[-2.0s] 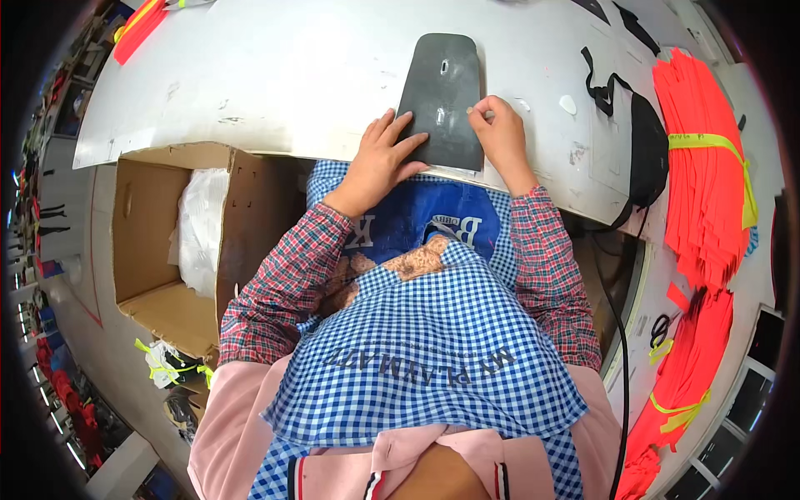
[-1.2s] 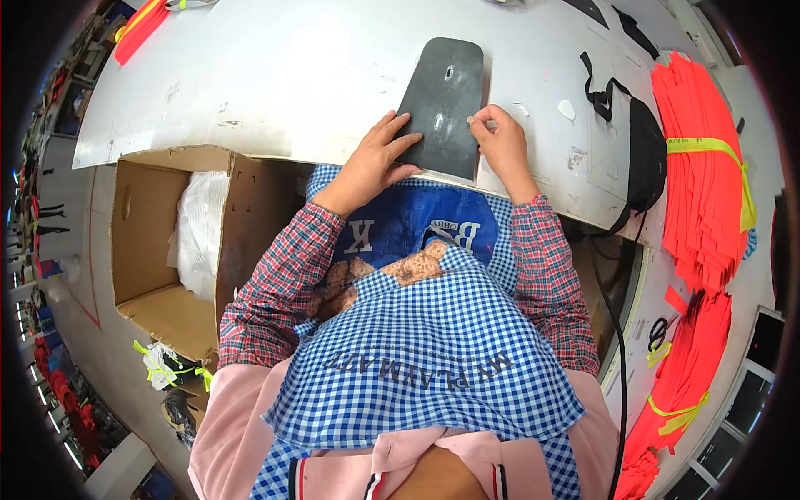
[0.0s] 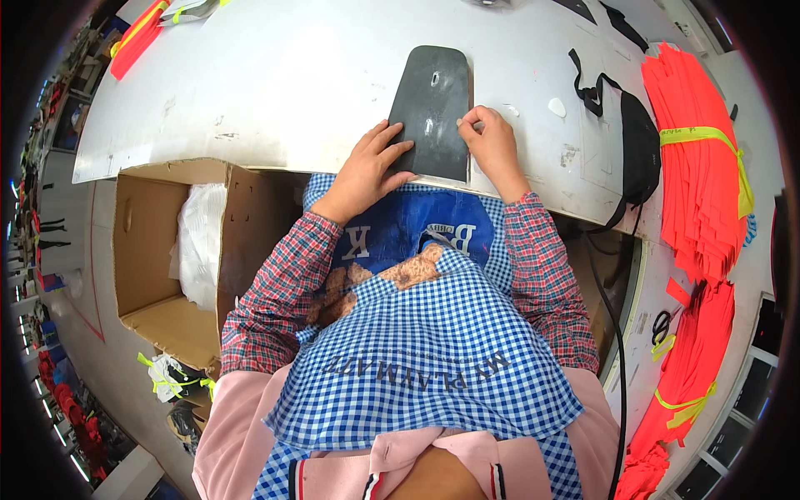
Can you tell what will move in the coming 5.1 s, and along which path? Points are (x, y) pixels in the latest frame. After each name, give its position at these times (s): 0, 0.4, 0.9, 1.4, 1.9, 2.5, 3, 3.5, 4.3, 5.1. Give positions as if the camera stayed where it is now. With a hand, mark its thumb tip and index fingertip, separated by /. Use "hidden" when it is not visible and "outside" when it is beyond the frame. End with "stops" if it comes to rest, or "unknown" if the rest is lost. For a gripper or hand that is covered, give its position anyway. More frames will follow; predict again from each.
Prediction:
small white chalk piece: (459, 121) (462, 122) (462, 122) (448, 123) (431, 121) (431, 125) (440, 77) (438, 76) (432, 128) (442, 81)
left hand: (410, 178)/(410, 143) (417, 167)/(409, 136) (412, 127)/(418, 105) (413, 127)/(419, 105) unknown
right hand: (461, 126)/(466, 128) (463, 126)/(468, 128) (463, 126)/(468, 129) (451, 123)/(453, 129) (433, 120)/(441, 122) (431, 127)/(440, 129) (438, 76)/(445, 83) (435, 75)/(447, 81) (433, 129)/(440, 131) (440, 82)/(446, 88)

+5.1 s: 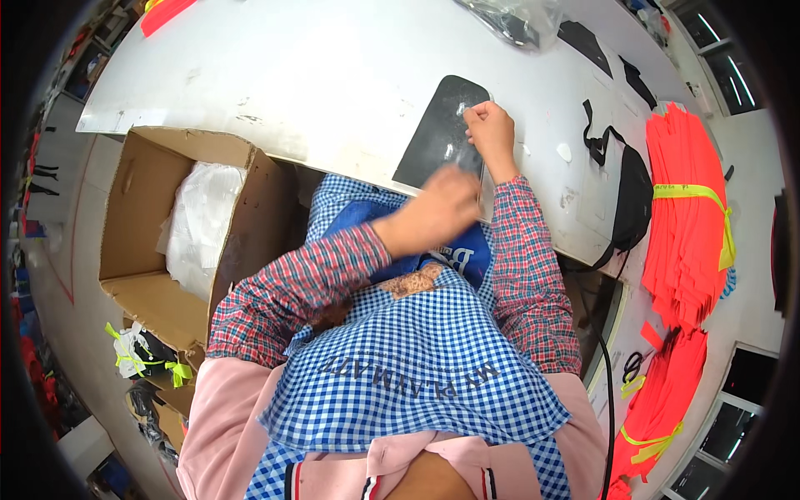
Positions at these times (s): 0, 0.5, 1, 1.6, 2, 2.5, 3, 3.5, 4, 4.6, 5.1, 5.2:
dark gray slotted template: (451, 135) (448, 139) (445, 135) (449, 133) (453, 131) (458, 131) (464, 132) (466, 135) (512, 147) (484, 148) (479, 157) (479, 154)
small white chalk piece: (466, 110) (462, 107) (473, 110) (488, 114) (478, 138) (486, 134) (477, 136) (483, 146) (518, 156) (499, 157) stops
translucent plastic sheet: hidden hidden hidden hidden hidden hidden (430, 166) (420, 146) (433, 126) (158, 209) (206, 229) (206, 229)
left hand: (461, 225)/(477, 213) (458, 292)/(482, 283) (452, 289)/(463, 280) (469, 259)/(468, 256) (422, 194)/(418, 158) (423, 195)/(426, 165) (386, 141)/(382, 125) (415, 122)/(423, 136) (409, 124)/(402, 130) (154, 239)/(155, 244) (284, 324)/(281, 322) (304, 358)/(303, 354)
right hand: (465, 111)/(468, 118) (461, 109)/(467, 113) (471, 99)/(473, 105) (489, 114)/(489, 121) (480, 139)/(484, 145) (487, 134)/(484, 140) (477, 135)/(474, 139) (484, 146)/(483, 149) (518, 155)/(517, 158) (501, 157)/(499, 160) (496, 162)/(495, 167) (497, 160)/(495, 166)

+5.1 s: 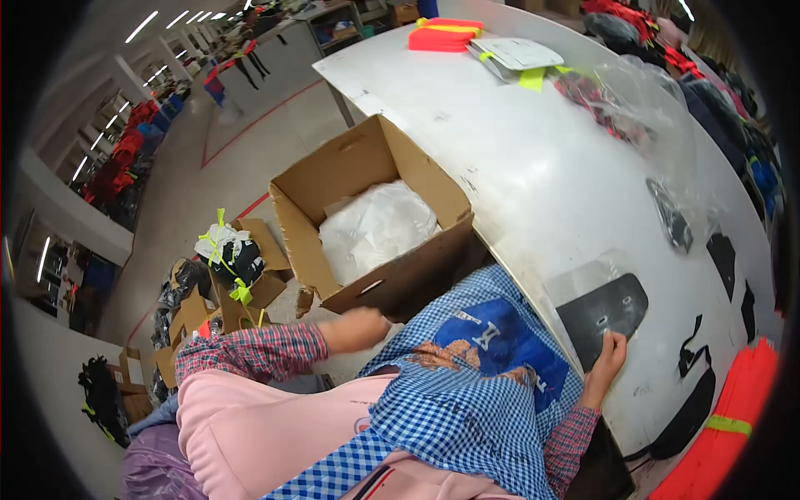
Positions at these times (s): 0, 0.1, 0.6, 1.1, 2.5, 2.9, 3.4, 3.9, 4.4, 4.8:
left hand: (377, 337)/(375, 334) (362, 372)/(363, 369) (410, 367)/(417, 365) (380, 371)/(384, 371) (379, 335)/(377, 334) (535, 275)/(538, 260) (563, 266)/(553, 274) (550, 289)/(546, 286) (547, 291)/(541, 288) (546, 292)/(536, 289)

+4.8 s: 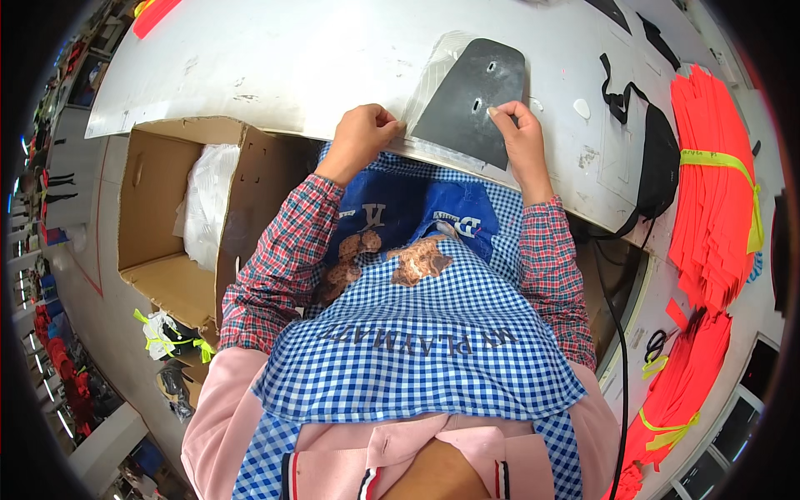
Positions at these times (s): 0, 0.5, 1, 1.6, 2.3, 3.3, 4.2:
dark gray slotted template: (476, 101) (464, 99) stops
small white chalk piece: (491, 110) (475, 108) (495, 108) (492, 110) (493, 110) (457, 103) (474, 68)
left hand: (400, 126)/(390, 130) (405, 127)/(402, 108) (412, 145)/(415, 118) (413, 145)/(414, 116) (433, 120)/(434, 90) (435, 122)/(438, 92) (438, 124)/(439, 94)
right hand: (491, 110)/(493, 116) (475, 109)/(478, 113) (494, 108)/(499, 112) (491, 112)/(495, 117) (492, 111)/(494, 117) (459, 105)/(465, 109) (471, 70)/(476, 76)

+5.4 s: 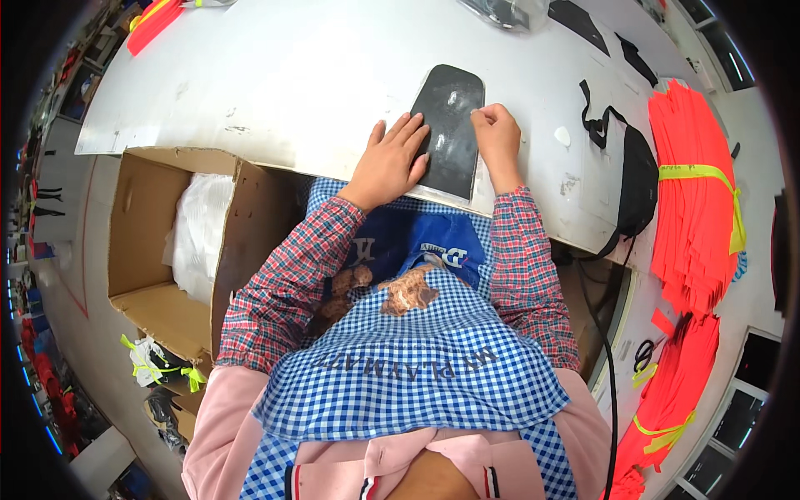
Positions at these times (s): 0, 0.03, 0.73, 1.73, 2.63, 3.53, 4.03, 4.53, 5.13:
dark gray slotted template: (446, 129) (446, 129) (446, 129) (446, 129) (445, 122) (506, 150) (463, 152) (465, 152) (471, 153)
small white chalk piece: (474, 112) (475, 112) (455, 96) hidden (470, 112) (478, 140) (482, 157) stops
translucent plastic sheet: hidden hidden hidden hidden hidden (442, 132) (432, 126) (440, 112) (111, 212)
right hand: (475, 112)/(479, 115) (475, 111)/(480, 115) (453, 98)/(459, 102) (476, 111)/(480, 116) (469, 116)/(472, 119) (518, 156)/(509, 154) (484, 161)/(470, 155) stops

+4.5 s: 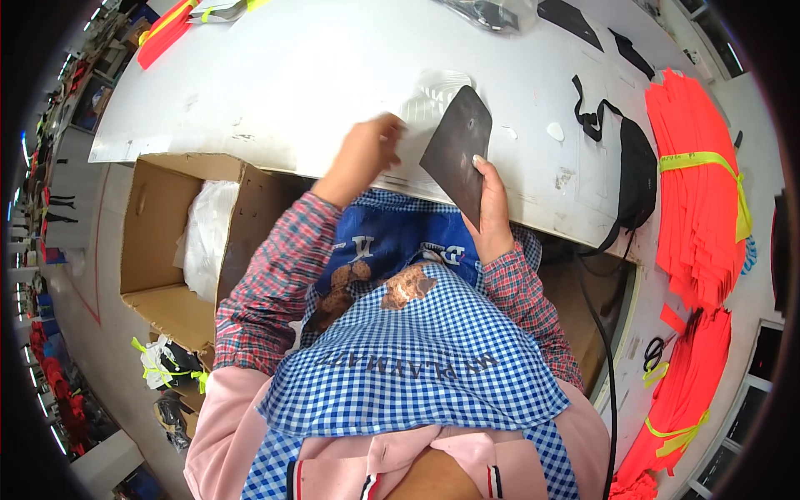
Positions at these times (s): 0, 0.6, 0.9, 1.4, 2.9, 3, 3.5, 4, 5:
dark gray slotted template: (460, 151) (466, 151) (465, 151) (462, 151) (487, 154) (483, 154) (438, 130) (434, 134) (433, 133)
small white chalk piece: (476, 159) (479, 160) (478, 160) (478, 160) (507, 158) (505, 155) (455, 128) (459, 136) (463, 144)
translucent plastic sheet: (431, 112) (124, 215) (186, 263) (219, 226) (211, 231) stops
left hand: (393, 138)/(395, 137) (127, 246)/(125, 244) (220, 252)/(219, 253) (222, 256)/(223, 257) (400, 192)/(410, 174) (399, 192)/(410, 173) (383, 162)/(382, 137) (404, 192)/(403, 158) (400, 187)/(402, 156)

